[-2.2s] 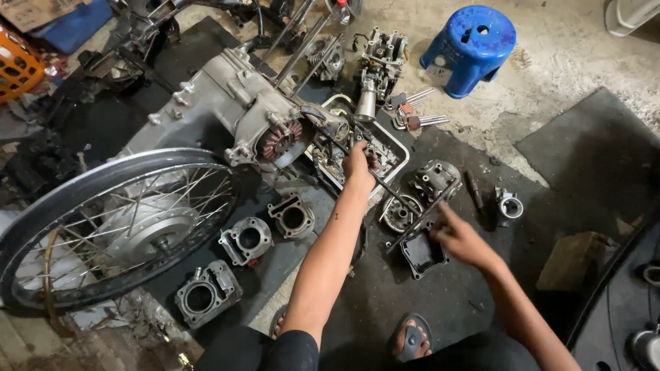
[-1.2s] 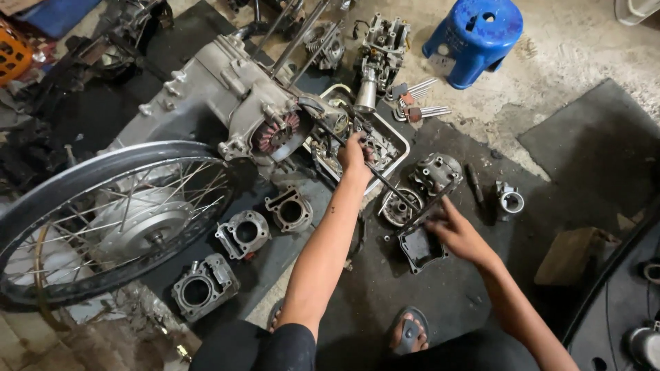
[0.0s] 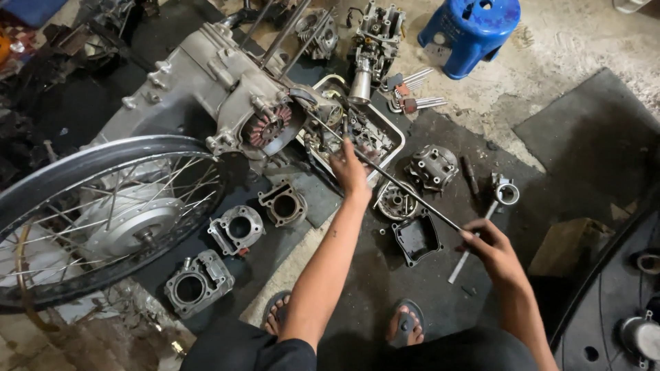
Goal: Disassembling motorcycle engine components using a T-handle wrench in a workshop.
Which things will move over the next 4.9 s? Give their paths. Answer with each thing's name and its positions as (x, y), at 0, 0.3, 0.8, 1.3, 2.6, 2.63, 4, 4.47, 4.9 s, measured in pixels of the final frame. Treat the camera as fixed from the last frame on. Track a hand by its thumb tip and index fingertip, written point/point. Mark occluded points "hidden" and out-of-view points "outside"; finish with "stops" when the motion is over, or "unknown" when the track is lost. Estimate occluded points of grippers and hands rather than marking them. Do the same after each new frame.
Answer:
T-handle wrench: (406, 190) (445, 216) (483, 245) (476, 247) (370, 187) (369, 187) (338, 207) stops
long engine bolt: (323, 125) (358, 153) (375, 177) (391, 191) hidden hidden hidden hidden hidden
left hand: (345, 139)/(344, 147) (385, 165)/(385, 163) (379, 193)/(374, 193) (386, 209)/(382, 212) (328, 159)/(333, 162) (326, 159)/(330, 161) (306, 162)/(299, 159) (308, 163)/(306, 159) (315, 173)/(314, 171)
right hand: (464, 235)/(463, 228) (508, 255)/(504, 237) (550, 275)/(546, 258) (545, 274)/(541, 261) (420, 207)/(418, 199) (415, 209)/(412, 200) (364, 249)/(357, 228) (363, 249)/(357, 229) (367, 248)/(360, 232)

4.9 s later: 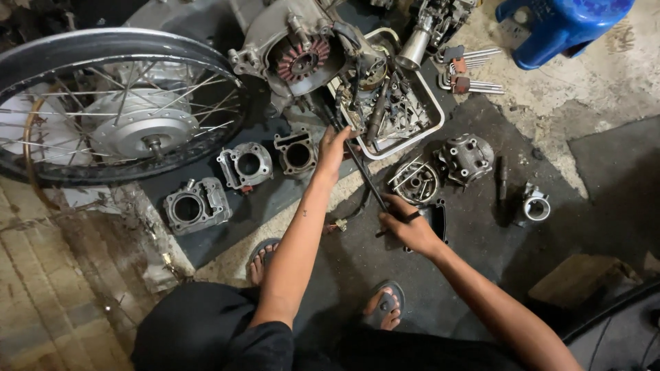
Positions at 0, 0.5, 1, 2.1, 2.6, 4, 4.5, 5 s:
T-handle wrench: (363, 170) (354, 160) (348, 162) (349, 151) (344, 148) (362, 162) (365, 160) (371, 157)
left hand: (347, 129)/(345, 126) (336, 116)/(333, 115) (341, 115)/(336, 110) (423, 160)/(404, 151) (428, 184)/(416, 181) (355, 128)/(354, 139) (364, 126)/(362, 135) (368, 122)/(366, 130)
right hand: (381, 219)/(377, 201) (374, 197)/(368, 181) (363, 200)/(361, 186) (372, 188)/(374, 191) (383, 184)/(392, 174) (408, 189)/(405, 183) (406, 211)/(407, 187) (386, 224)/(375, 211)

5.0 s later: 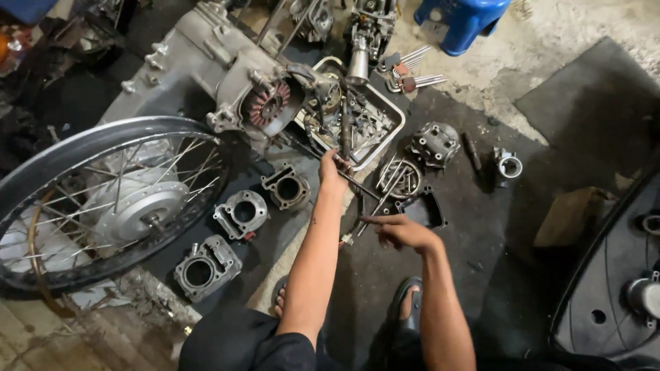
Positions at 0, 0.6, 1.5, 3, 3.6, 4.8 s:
left hand: (335, 148)/(336, 156) (336, 144)/(335, 152) (338, 147)/(337, 154) (315, 145)/(320, 148) (287, 142)/(284, 132) (293, 141)/(290, 142)
right hand: (380, 230)/(367, 222) (401, 209)/(401, 187) (402, 209)/(401, 186) (399, 197)/(396, 193) (414, 196)/(411, 189) (380, 194)/(379, 185)

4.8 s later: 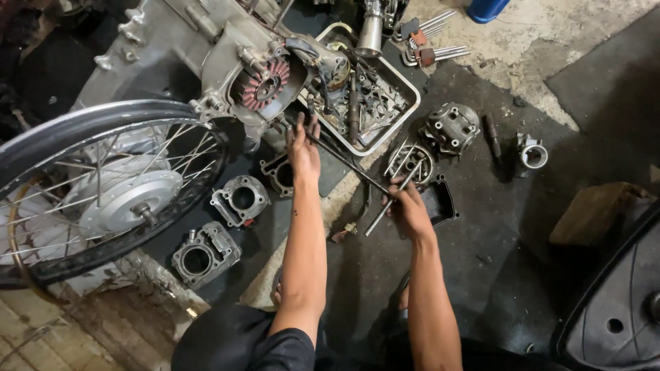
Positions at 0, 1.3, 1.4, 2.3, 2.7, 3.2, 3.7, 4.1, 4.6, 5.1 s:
left hand: (297, 126)/(294, 126) (339, 143)/(343, 153) (339, 142)/(342, 152) (317, 135)/(325, 140) (283, 132)/(288, 119) (285, 130)/(289, 120) (288, 125)/(294, 115) (290, 122)/(289, 111) stops
right hand: (391, 190)/(392, 178) (383, 219)/(383, 210) (406, 216)/(392, 196) (391, 200)/(385, 193) (388, 200)/(388, 186) (395, 198)/(397, 185) stops

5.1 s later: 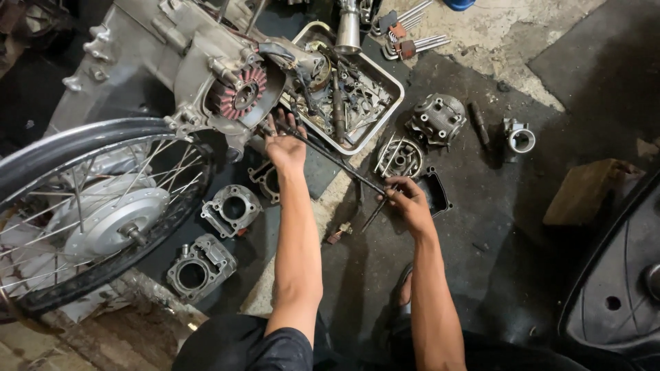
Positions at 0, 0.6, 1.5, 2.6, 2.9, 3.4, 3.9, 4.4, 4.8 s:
T-handle wrench: (335, 162) (338, 164) (461, 191) (414, 175) (334, 167) (302, 186) (292, 192) (281, 187) (271, 184)
left hand: (268, 126)/(269, 115) (268, 128)/(269, 120) (361, 164)/(359, 163) (369, 150)/(366, 149) (289, 148)/(282, 138) (255, 152)/(252, 141) (243, 152)/(241, 139) (255, 153)/(240, 150) (408, 219)/(391, 215)
right hand: (384, 193)/(385, 180) (387, 193)/(388, 181) (518, 194)/(524, 181) (478, 178)/(486, 164) (401, 182)/(420, 156) (359, 209)/(354, 189) (338, 217)/(327, 203) (327, 225)/(309, 207) (317, 226)/(321, 227)

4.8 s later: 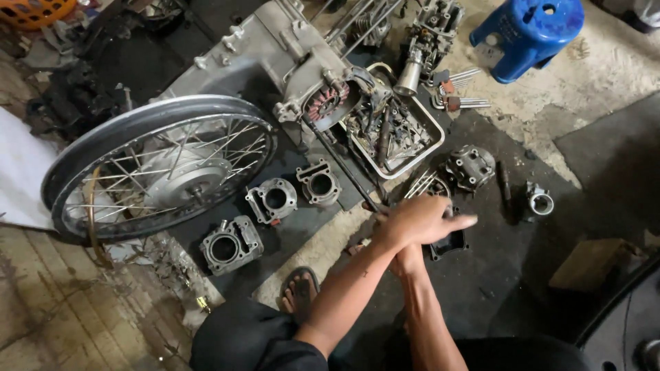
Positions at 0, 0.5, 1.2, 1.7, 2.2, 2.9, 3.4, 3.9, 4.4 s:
T-handle wrench: (349, 173) (348, 182) (350, 182) (364, 195) (363, 193) stops
left hand: (472, 222)/(446, 223) (458, 222)/(432, 246) (347, 153)/(344, 170) (342, 149)/(341, 164) (347, 140)/(342, 153) (339, 135)/(333, 150) (339, 132)/(332, 147) (330, 131)/(326, 145) (336, 136)/(332, 154)
right hand: (378, 219)/(380, 221) (371, 231)/(374, 207) (376, 242)/(374, 203) (427, 234)/(423, 211) (414, 291)/(384, 247) (410, 268)/(393, 269) (397, 265)/(381, 249) (418, 263)/(400, 247) (428, 215)/(409, 219)

